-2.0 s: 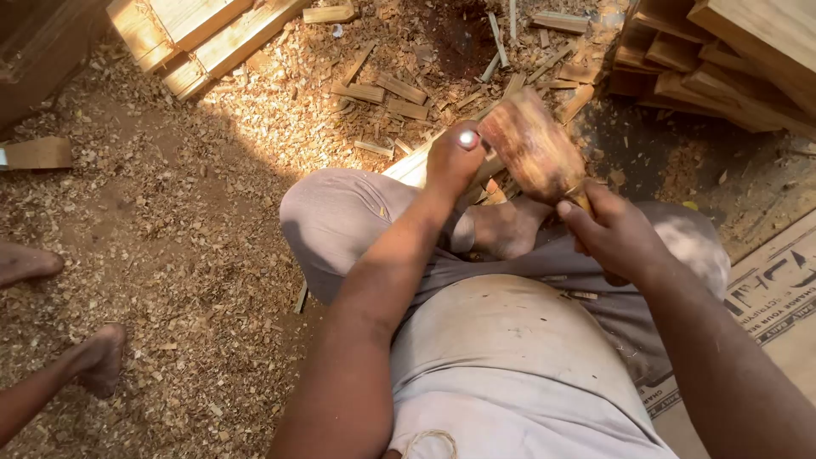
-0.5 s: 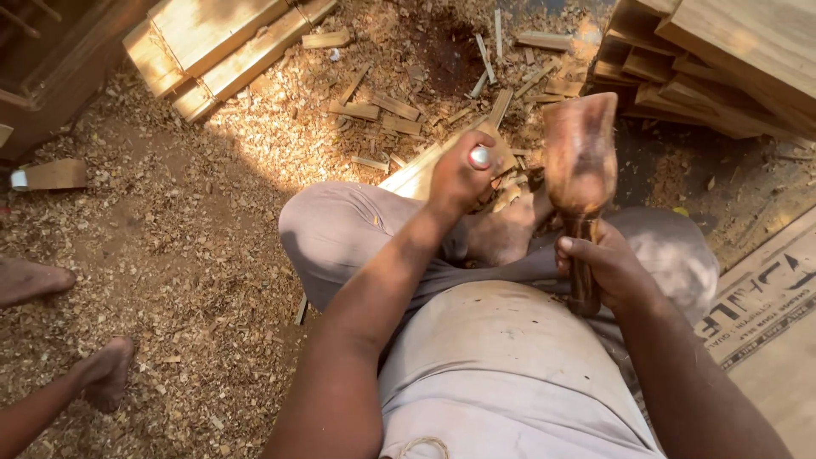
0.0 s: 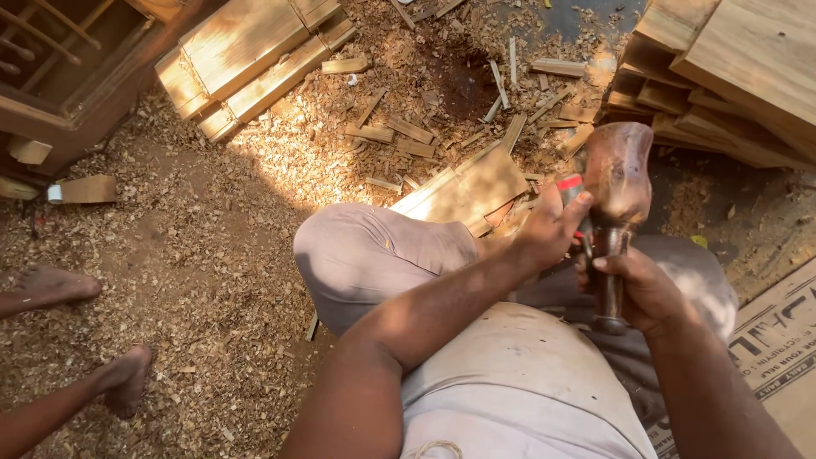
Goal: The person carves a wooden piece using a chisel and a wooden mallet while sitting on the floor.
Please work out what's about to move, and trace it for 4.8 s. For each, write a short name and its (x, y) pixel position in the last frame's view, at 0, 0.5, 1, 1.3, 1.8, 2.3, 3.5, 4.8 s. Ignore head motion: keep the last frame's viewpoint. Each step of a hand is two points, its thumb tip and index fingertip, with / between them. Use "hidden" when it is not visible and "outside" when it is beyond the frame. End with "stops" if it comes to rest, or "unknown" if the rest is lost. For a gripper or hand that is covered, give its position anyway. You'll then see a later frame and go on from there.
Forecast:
wooden mallet: (617, 198) (639, 228) (639, 218) (629, 217) (613, 217) (614, 210) (643, 213) (632, 214)
chisel with red and black handle: (575, 204) (602, 236) (607, 233) (623, 237) (579, 228) (583, 218) (604, 220) (601, 216)
wooden plank with notched ends: (456, 198) (466, 202) (470, 199) (456, 230) (445, 190) (383, 117) (411, 145) (718, 42)
left hand: (588, 197)/(586, 195) (458, 202)/(421, 164) (431, 166)/(415, 151) (503, 241)/(477, 177) (487, 201)/(472, 136) (389, 133)/(313, 94) (347, 176)/(344, 169) (442, 110)/(429, 93)
right hand: (602, 263)/(583, 247) (633, 272)/(627, 271) (624, 268)/(616, 274) (604, 255)/(596, 262) (610, 252)/(603, 256) (611, 237)/(603, 246) (632, 244)/(623, 256) (631, 240)/(619, 250)

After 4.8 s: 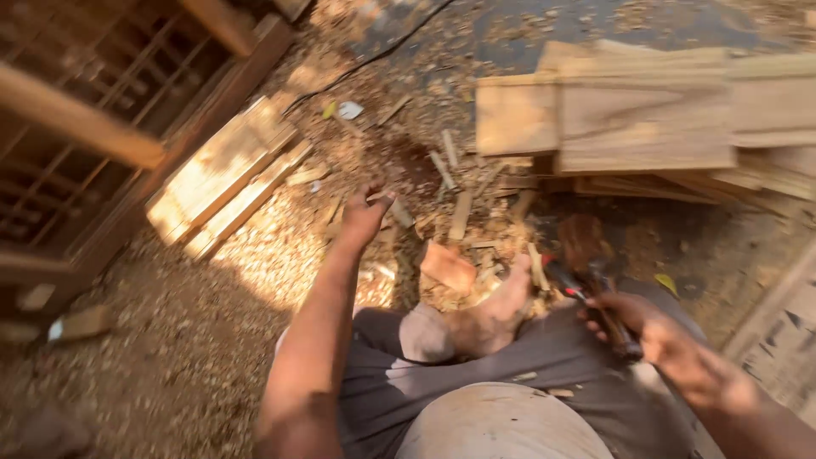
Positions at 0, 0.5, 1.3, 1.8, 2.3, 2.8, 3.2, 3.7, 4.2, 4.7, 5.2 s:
wooden mallet: (593, 274) (593, 272) (594, 269) (607, 277) (609, 284) (602, 247) (649, 296) (559, 303) (474, 284) (521, 302) (595, 292)
chisel with red and black handle: (564, 278) (563, 278) (563, 277) (571, 283) (572, 289) (557, 257) (609, 306) (543, 329) (473, 316) (496, 324) (551, 302)
wooden plank with scored ends: (219, 168) (219, 168) (243, 165) (376, 240) (442, 258) (443, 270) (468, 246) (433, 280) (409, 270) (419, 291) (432, 298)
left hand: (389, 196)/(378, 181) (144, 241)/(129, 242) (206, 227)/(207, 228) (299, 293)/(298, 283) (332, 358)/(334, 367) (340, 366)/(340, 372) (326, 371)/(326, 376) (322, 360)/(322, 365) (308, 372)/(311, 384) (325, 364)/(322, 365) (296, 351)/(282, 323)

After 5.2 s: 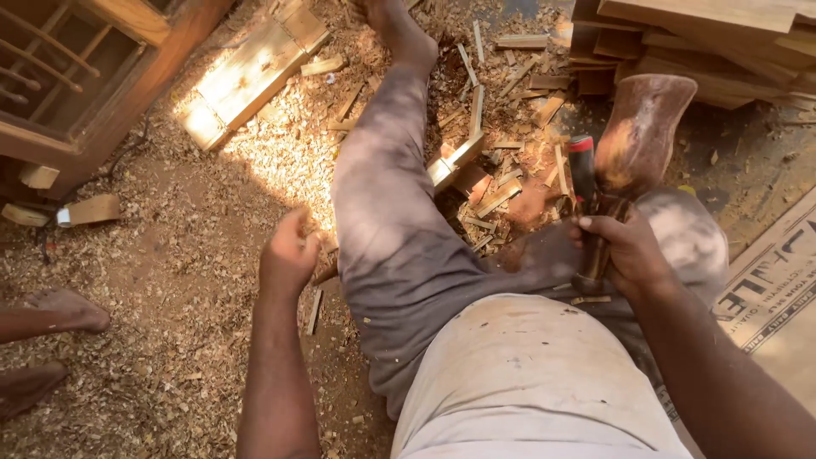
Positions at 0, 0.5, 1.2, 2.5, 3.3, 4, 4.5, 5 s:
wooden mallet: (631, 156) (625, 153) (669, 180) (681, 183) (624, 180) (665, 134) (573, 131) (594, 127)
chisel with red and black handle: (583, 172) (561, 153) (498, 131) (560, 84) (486, 91) (510, 114) (499, 126) (502, 130)
left hand: (327, 230)/(310, 206) (561, 154)/(563, 150) (481, 148)/(485, 128) (571, 99)/(576, 68) (519, 109)/(507, 92) (536, 135)/(520, 105) (535, 137)/(523, 103) (532, 144)/(517, 120)
right hand: (584, 218)/(582, 200) (587, 224)/(589, 203) (654, 228)/(657, 216) (657, 232)/(662, 217) (600, 225)/(616, 188) (606, 194)/(618, 163) (580, 187)/(607, 117) (587, 184)/(613, 117)

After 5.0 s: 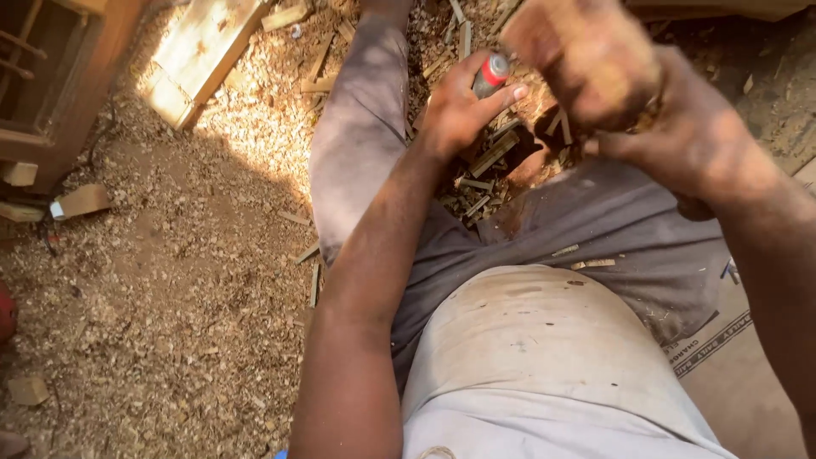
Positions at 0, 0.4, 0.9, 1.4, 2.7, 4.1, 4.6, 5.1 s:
wooden mallet: (597, 70) (600, 95) (668, 109) (750, 141) (524, 115) (614, 102) (575, 118) (640, 114)
chisel with red and black handle: (491, 75) (473, 58) (415, 101) (421, 88) (429, 109) (496, 75) (524, 147) (599, 143)
wooden plank with scored ends: (458, 138) (458, 138) (458, 138) (458, 138) (458, 138) (458, 138) (458, 138) (503, 130)
left hand: (525, 91)/(508, 62) (498, 76)/(473, 31) (460, 99)/(435, 104) (470, 95)/(450, 88) (464, 102)/(459, 90) (514, 86)/(496, 38) (332, 133)/(318, 118) outside
right hand: (587, 142)/(621, 55) (595, 174)/(621, 100) (629, 190)/(656, 137) (701, 217)/(716, 207) (560, 207)/(583, 139) (597, 171)/(598, 129) (588, 173)/(572, 136) (642, 158)/(644, 134)

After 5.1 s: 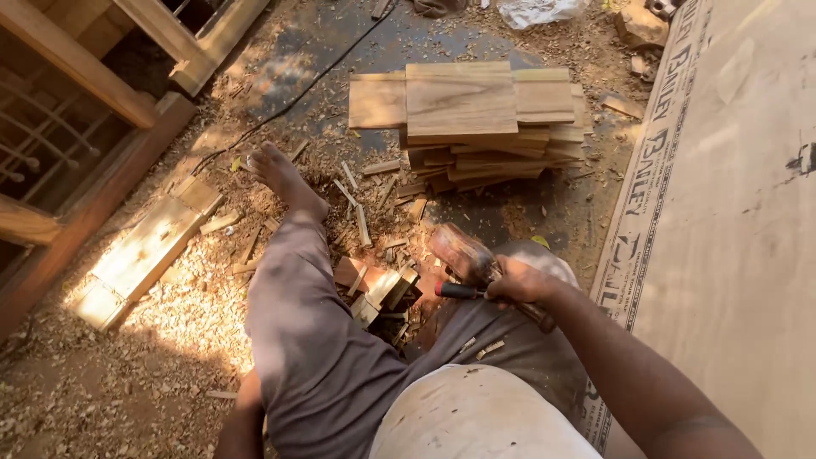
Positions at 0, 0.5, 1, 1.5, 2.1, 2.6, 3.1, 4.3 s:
wooden mallet: (474, 265) (472, 267) (488, 247) (477, 258) (475, 271) (477, 264) (457, 261) (516, 276)
chisel with red and black handle: (458, 291) (456, 292) (472, 273) (459, 284) (456, 298) (456, 293) (386, 265) (358, 257)
wooden plank with scored ends: (379, 300) (381, 300) (403, 278) (363, 282) (367, 279) (364, 287) (326, 301) (326, 301)
left hand: (293, 204)/(292, 197) (316, 145)/(312, 139) (302, 296)/(296, 284) (288, 364)/(280, 353) (372, 262)/(353, 257) (374, 256)/(358, 254) (369, 258)/(375, 247) (379, 271)/(372, 253)
right hand: (488, 293)/(485, 277) (488, 290)/(491, 290) (504, 272)/(508, 277) (491, 284)/(497, 291) (488, 297)/(493, 300) (489, 298)/(489, 290) (461, 309)/(457, 278) (454, 280)/(472, 226)

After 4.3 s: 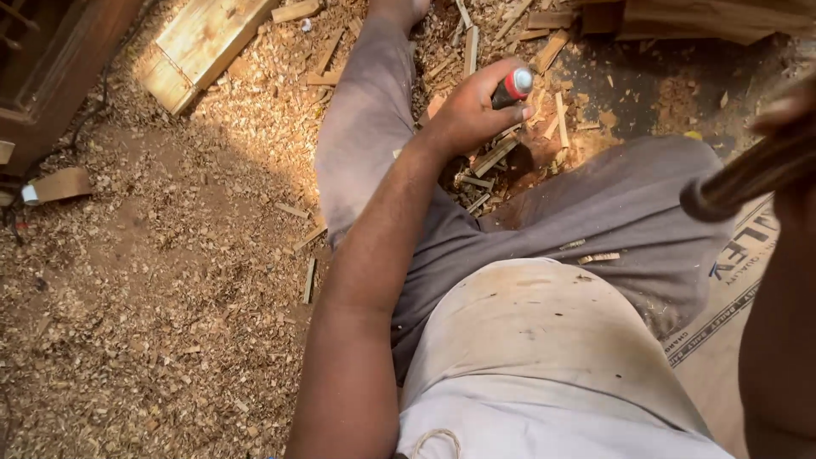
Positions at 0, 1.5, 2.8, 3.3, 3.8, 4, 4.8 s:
wooden mallet: (759, 166) (547, 92) (733, 67) (723, 117) (592, 99) (708, 84) (672, 112)
chisel with red and black handle: (511, 88) (453, 96) (383, 91) (500, 78) (512, 84) (523, 83) (449, 123)
left hand: (533, 112)/(530, 87) (491, 105)/(466, 101) (429, 73)/(416, 84) (512, 101)/(506, 60) (525, 110)/(528, 59) (531, 109)/(535, 58) (491, 130)/(474, 126)
right hand: (659, 147)/(717, 79) (562, 169)/(594, 92) (626, 182)/(651, 130) (674, 194)/(694, 160) (598, 161)/(626, 104) (647, 124)/(669, 95) (631, 187)/(656, 145)

